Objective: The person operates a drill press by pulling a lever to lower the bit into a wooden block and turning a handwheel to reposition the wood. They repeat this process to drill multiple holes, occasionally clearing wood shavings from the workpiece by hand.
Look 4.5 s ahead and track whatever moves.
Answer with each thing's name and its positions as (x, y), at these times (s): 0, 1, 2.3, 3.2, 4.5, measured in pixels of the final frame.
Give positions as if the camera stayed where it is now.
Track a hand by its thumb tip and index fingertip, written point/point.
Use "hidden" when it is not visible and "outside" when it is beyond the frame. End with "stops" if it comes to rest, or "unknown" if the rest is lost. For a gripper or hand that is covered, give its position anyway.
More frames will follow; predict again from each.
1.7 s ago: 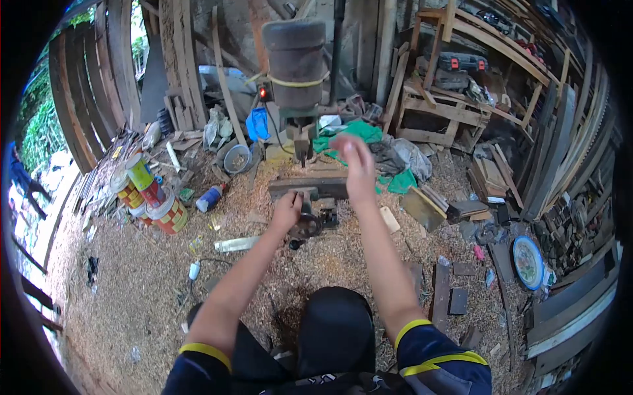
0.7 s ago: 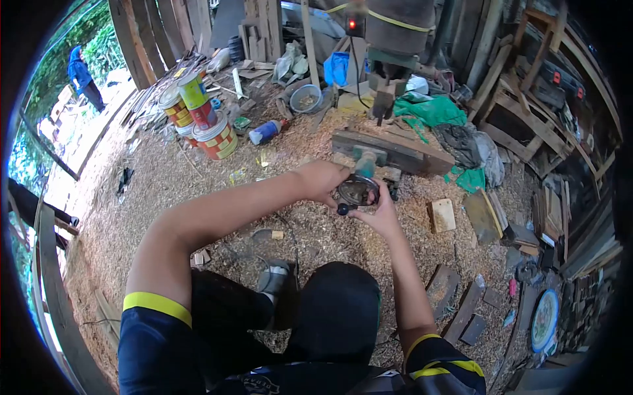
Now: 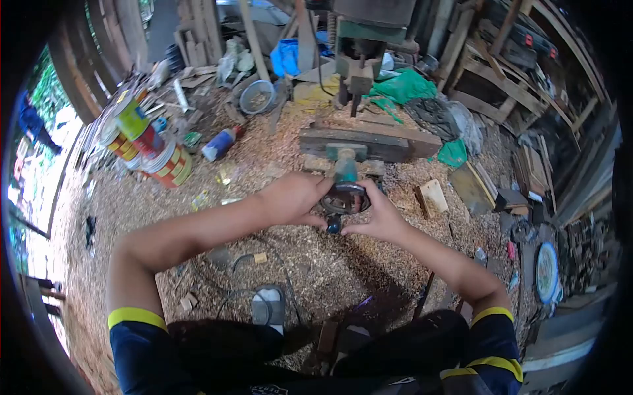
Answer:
left hand: (322, 229)/(326, 186) (319, 225)/(330, 184) (318, 227)/(328, 184) (317, 223)/(329, 183) (364, 169)/(353, 181)
right hand: (343, 234)/(352, 185) (335, 231)/(352, 187) (335, 231)/(350, 187) (335, 233)/(351, 189) (457, 12)/(452, 11)

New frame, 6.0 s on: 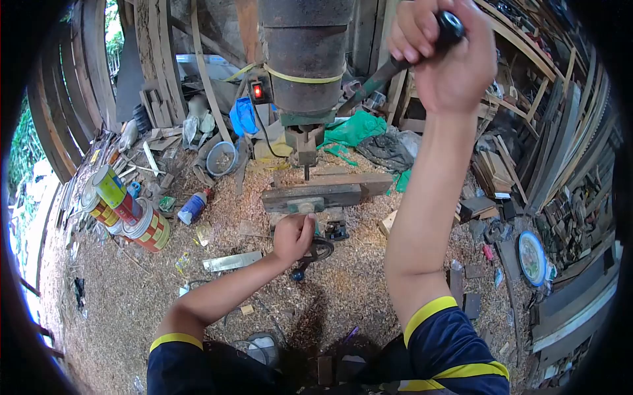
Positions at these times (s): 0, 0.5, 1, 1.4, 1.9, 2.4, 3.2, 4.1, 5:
green drill press lever with black grip: (386, 74) (369, 138) (369, 141) (369, 156) (361, 176) (363, 180) (356, 58) (344, 94) (344, 94)
metal handwheel with black knob: (315, 251) (315, 250) (315, 247) (316, 242) (316, 238) (316, 248) (308, 252) stops
left hand: (311, 215)/(307, 230) (316, 218)/(310, 229) (313, 232)/(313, 233) (307, 225)/(308, 231) (304, 225)/(309, 232) (308, 227)/(306, 234) (301, 259)/(300, 238) (293, 283)/(289, 244) (288, 280)/(289, 244)
right hand: outside/(445, 34) (450, 167)/(424, 195) (467, 169)/(425, 199) (413, 250)/(397, 253) (389, 275)/(380, 270) (388, 281)/(376, 274) (393, 50)/(367, 74) (306, 275)/(306, 230) (303, 279)/(309, 237)

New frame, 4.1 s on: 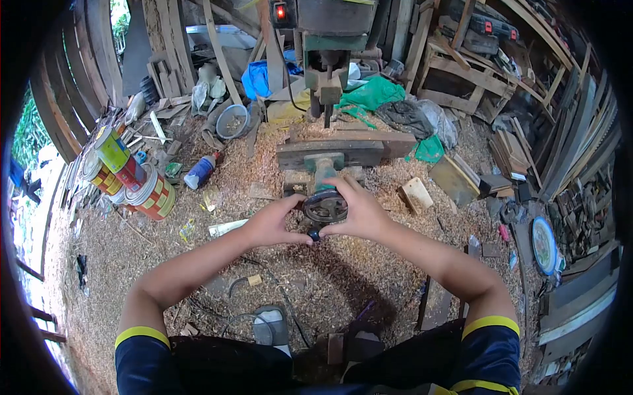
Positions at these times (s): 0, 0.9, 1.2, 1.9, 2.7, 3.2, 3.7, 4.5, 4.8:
left hand: (310, 245)/(307, 200) (304, 241)/(307, 200) (303, 240)/(305, 201) (302, 240)/(307, 202) (297, 240)/(306, 199) (296, 241)/(306, 199) (297, 240)/(306, 200) (295, 239)/(306, 201) (324, 180)/(324, 177)
right hand: (325, 234)/(327, 182) (321, 240)/(329, 191) (321, 239)/(333, 192) (320, 238)/(336, 192) (317, 240)/(332, 192) (322, 240)/(332, 192) (317, 240)/(333, 193) (318, 239)/(335, 193) (334, 196)/(339, 184)

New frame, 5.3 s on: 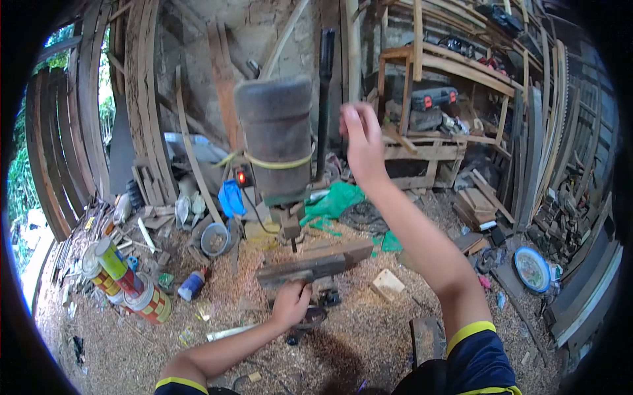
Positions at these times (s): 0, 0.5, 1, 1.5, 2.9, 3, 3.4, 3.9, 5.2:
green drill press lever with black grip: (324, 99) (326, 115) (326, 230) (322, 237) (336, 245) (334, 247) (324, 235) (318, 142) hidden
left hand: (309, 287)/(307, 290) (305, 285)/(304, 296) (306, 287)/(305, 300) (295, 291)/(299, 299) (292, 286)/(298, 300) (291, 288)/(297, 300) (297, 292)/(299, 301) (302, 338)/(291, 307) (216, 306)/(231, 325)
right hand: (347, 111)/(344, 115) (317, 19)/(328, 42) (429, 204)/(382, 232) (399, 262)/(378, 276) (375, 325)/(364, 331) (384, 325)/(367, 332) (429, 259)/(376, 250) (329, 168)/(329, 148) (303, 341)/(296, 334)

